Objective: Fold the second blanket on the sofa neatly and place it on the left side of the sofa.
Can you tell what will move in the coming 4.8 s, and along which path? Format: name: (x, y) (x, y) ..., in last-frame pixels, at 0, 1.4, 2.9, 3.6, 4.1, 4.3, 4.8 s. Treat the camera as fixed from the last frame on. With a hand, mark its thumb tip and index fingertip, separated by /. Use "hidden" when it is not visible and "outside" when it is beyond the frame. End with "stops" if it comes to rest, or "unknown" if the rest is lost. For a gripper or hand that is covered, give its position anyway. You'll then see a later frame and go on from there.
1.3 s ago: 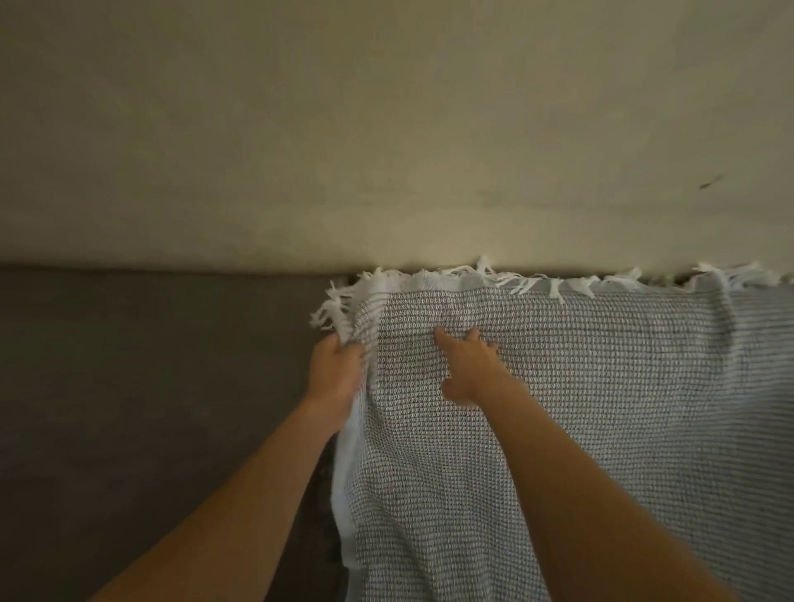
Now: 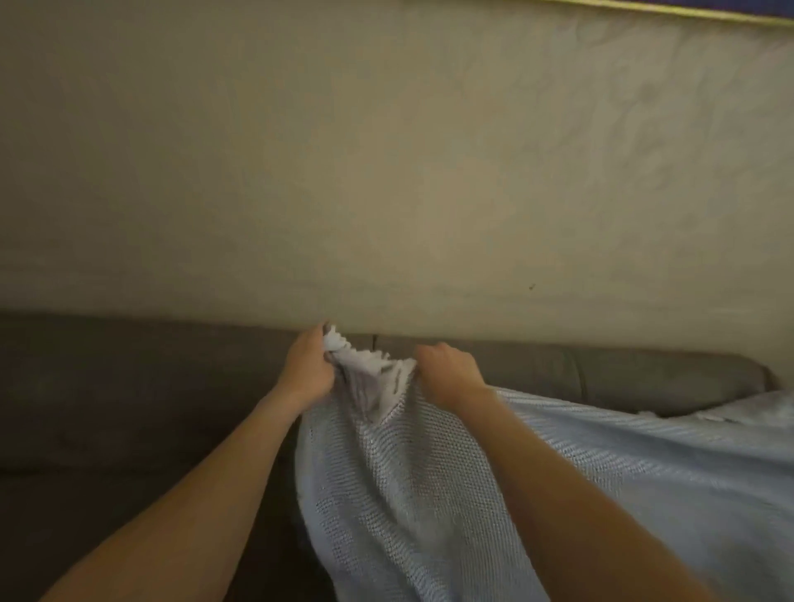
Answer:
gray woven fringed blanket: (453, 490) (296, 494) (266, 443) (269, 493) (274, 513) (277, 500) (262, 509)
left hand: (322, 360)/(331, 349) (233, 331)/(235, 328) (194, 306)/(207, 285) (267, 362)/(272, 327) (257, 363)/(286, 355) (204, 340)/(227, 316) (237, 381)/(248, 370)
right hand: (428, 369)/(425, 365) (316, 367)/(324, 371) (326, 350)/(332, 355) (311, 361)/(287, 363) (278, 395)/(290, 396) (319, 441)/(335, 448) (325, 385)/(309, 395)

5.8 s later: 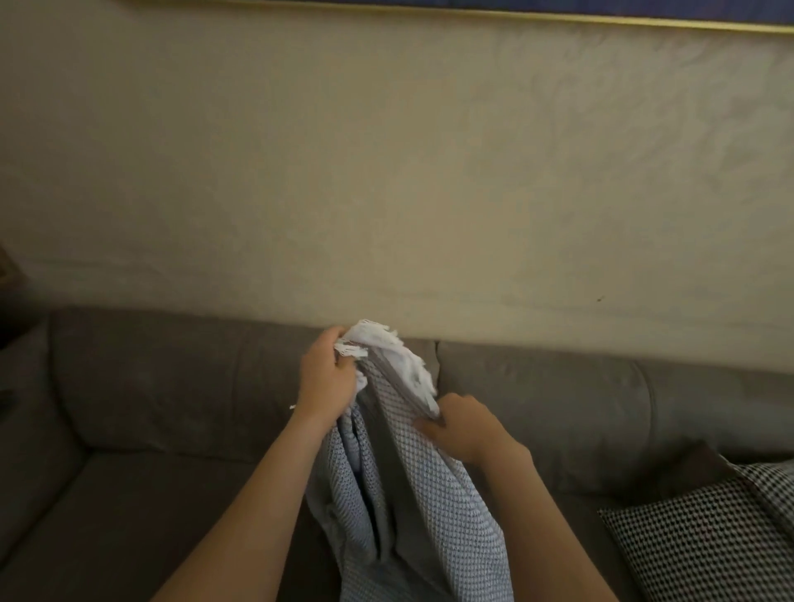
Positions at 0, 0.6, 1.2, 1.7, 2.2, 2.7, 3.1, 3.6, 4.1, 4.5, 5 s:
gray woven fringed blanket: (399, 478) (400, 459) (399, 480) (394, 482) (401, 505) (399, 430) (380, 437) (374, 478) (383, 489) (395, 500) (418, 512)
left hand: (341, 356)/(352, 337) (343, 366)/(341, 354) (361, 383)/(370, 371) (317, 360)/(319, 361) (358, 337)/(354, 350) (378, 319)/(363, 303) (341, 318)/(355, 303) (379, 367)/(402, 350) (392, 393)/(380, 387) (393, 391)/(385, 395) (427, 416)/(432, 413)
right hand: (416, 421)/(441, 427) (425, 352)/(434, 361) (412, 402)/(421, 391) (467, 447)/(465, 446) (387, 475)/(400, 400) (440, 260)/(424, 256) (435, 316)/(447, 299) (384, 384)/(380, 400) (421, 378)/(413, 372) (445, 390)/(434, 384) (461, 400)/(449, 386)

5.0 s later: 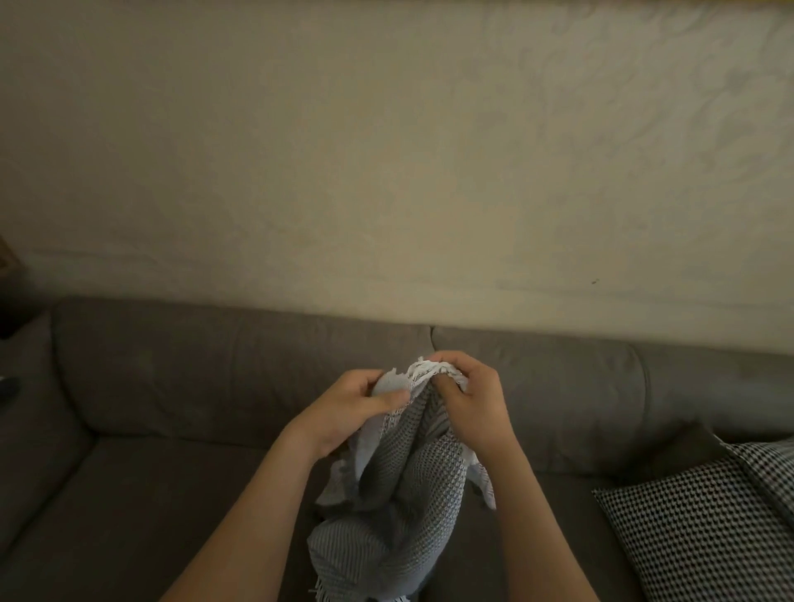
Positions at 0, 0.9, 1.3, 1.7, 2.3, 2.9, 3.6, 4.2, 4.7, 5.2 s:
gray woven fringed blanket: (397, 484) (434, 541) (434, 512) (436, 496) (416, 492) (413, 480) (424, 483) (437, 494) (429, 493) (398, 460)
left hand: (407, 393)/(413, 390) (450, 438)/(469, 437) (413, 391)/(421, 388) (380, 371)/(384, 363) (377, 410)/(389, 411) (404, 370)/(418, 365) (429, 390)/(433, 387) (441, 392)/(458, 392) (439, 394)/(454, 393) (377, 335)/(384, 357)
right hand: (441, 377)/(429, 363) (465, 427)/(448, 414) (485, 456)/(484, 457) (507, 448)/(511, 455) (509, 388)/(520, 372) (453, 425)/(425, 399) (444, 386)/(464, 416) (446, 383)/(455, 390) (437, 385)/(461, 405) (431, 357)/(445, 377)

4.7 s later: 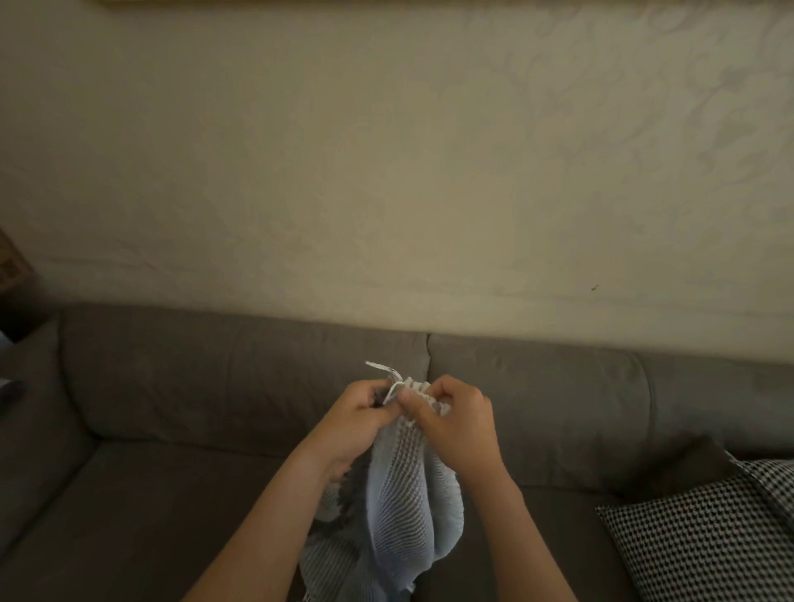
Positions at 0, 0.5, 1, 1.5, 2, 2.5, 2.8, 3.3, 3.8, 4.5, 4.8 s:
gray woven fringed blanket: (391, 503) (362, 468) (340, 429) (328, 392) (325, 414) (321, 390) (335, 382) (362, 370) (360, 412) (361, 447) (356, 454)
left hand: (407, 400)/(423, 400) (346, 339)/(355, 362) (313, 302)/(328, 313) (316, 231)/(331, 243) (322, 239)/(339, 245) (289, 222)/(307, 220) (262, 231)/(277, 225) (251, 248)/(242, 191) (294, 320)/(307, 311) (364, 350)/(360, 361) (365, 360)/(347, 371)
right hand: (403, 391)/(429, 411) (401, 362)/(415, 383) (379, 341)/(381, 340) (351, 326)/(355, 301) (323, 316)/(348, 333) (349, 351)/(345, 370) (393, 346)/(390, 359) (401, 246)/(416, 234) (399, 315)/(391, 310) (376, 352)/(392, 368) (370, 365)/(388, 381)

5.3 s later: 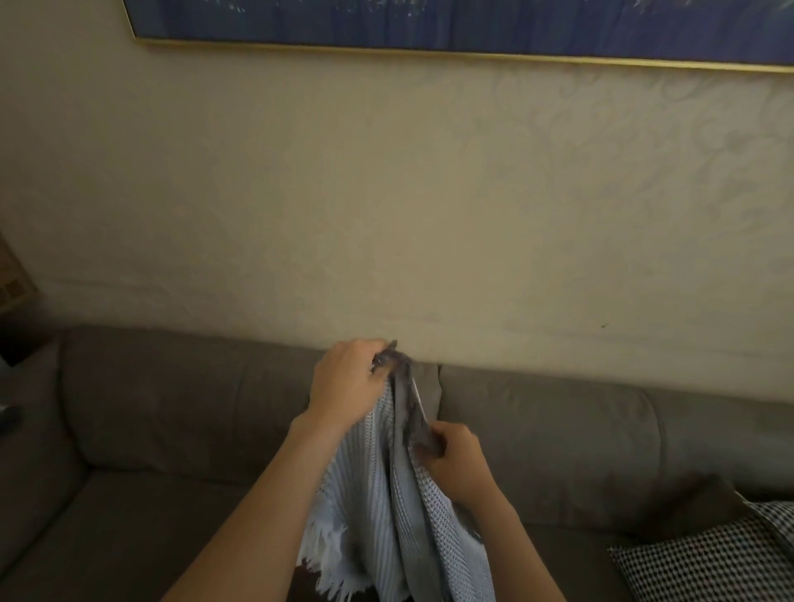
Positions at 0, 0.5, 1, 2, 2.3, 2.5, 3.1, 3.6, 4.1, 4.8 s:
gray woven fringed blanket: (391, 490) (388, 435) (347, 453) (352, 465) (364, 449) (382, 456) (399, 464) (395, 476) (388, 471) (352, 450)
left hand: (392, 353)/(386, 368) (346, 247)/(351, 247) (350, 245)/(360, 234) (311, 300)/(318, 290) (310, 292)/(314, 300) (313, 288)/(319, 295) (384, 380)/(346, 393) (380, 372)/(405, 366) (395, 340)/(399, 344) (318, 272)/(325, 273)
right hand: (423, 448)/(436, 461) (466, 385)/(456, 370) (347, 403)/(360, 410) (415, 440)/(425, 423) (451, 393)/(441, 396) (467, 345)/(455, 348) (453, 333)/(451, 341) (416, 334)/(433, 361) (408, 338)/(408, 350) (401, 428)/(418, 434)

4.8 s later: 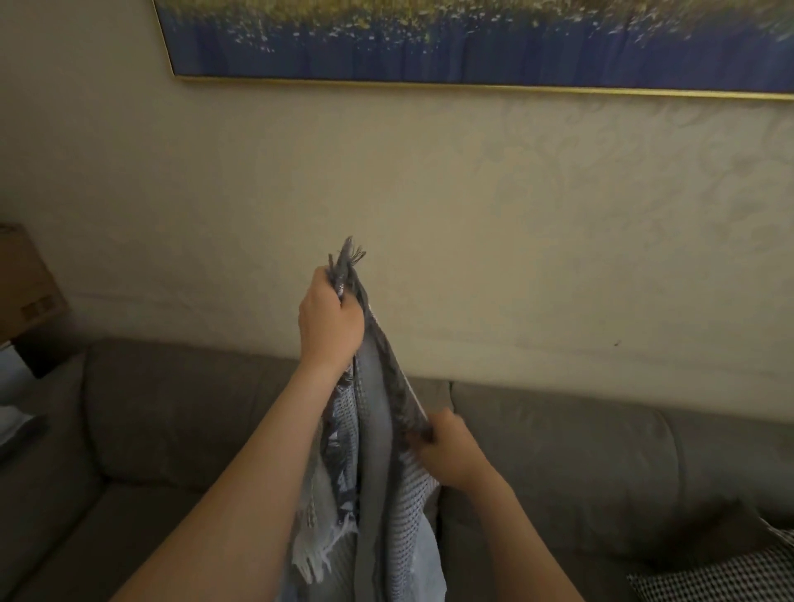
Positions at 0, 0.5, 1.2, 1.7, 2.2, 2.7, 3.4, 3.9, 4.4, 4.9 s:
gray woven fringed blanket: (370, 459) (388, 435) (373, 460) (360, 470) (371, 471) (367, 485) (367, 478) (361, 485) (379, 472) (392, 462)
left hand: (340, 288)/(347, 289) (346, 266)/(342, 276) (347, 275)/(349, 279) (320, 287)/(323, 287) (314, 298)/(313, 294) (313, 299)/(314, 297) (300, 297)/(297, 292) (312, 296)/(309, 294) (310, 300)/(315, 315) (329, 356)/(326, 360)
right hand: (417, 440)/(433, 445) (456, 368)/(446, 350) (409, 440)/(398, 431) (399, 467)/(425, 481) (438, 459)/(463, 461) (417, 486)/(435, 485) (434, 468)/(457, 471) (415, 485)/(420, 493) (466, 416)/(460, 424) (475, 347)/(471, 342)

